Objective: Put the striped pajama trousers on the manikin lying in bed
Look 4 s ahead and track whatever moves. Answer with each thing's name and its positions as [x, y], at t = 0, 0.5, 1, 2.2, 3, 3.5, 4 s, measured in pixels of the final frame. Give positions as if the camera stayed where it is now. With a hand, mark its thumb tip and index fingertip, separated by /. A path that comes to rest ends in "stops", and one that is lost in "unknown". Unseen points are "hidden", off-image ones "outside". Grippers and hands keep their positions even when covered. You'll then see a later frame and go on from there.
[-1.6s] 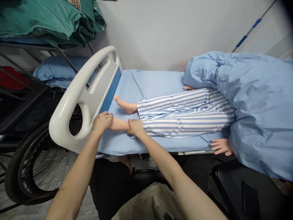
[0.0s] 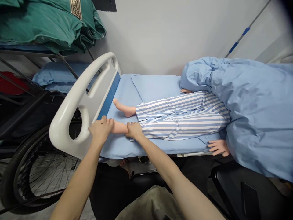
left hand: [109, 119]/[106, 121] [111, 118]/[111, 122] [112, 122]/[105, 120] [125, 123]/[123, 126] [126, 125]/[126, 127] [134, 123]/[135, 123] [135, 120]/[134, 118]
right hand: [126, 135]/[129, 126] [126, 135]/[129, 126] [126, 134]/[129, 126] [126, 133]/[129, 126] [154, 127]/[157, 120] [154, 124]/[159, 123] [154, 124]/[159, 123]

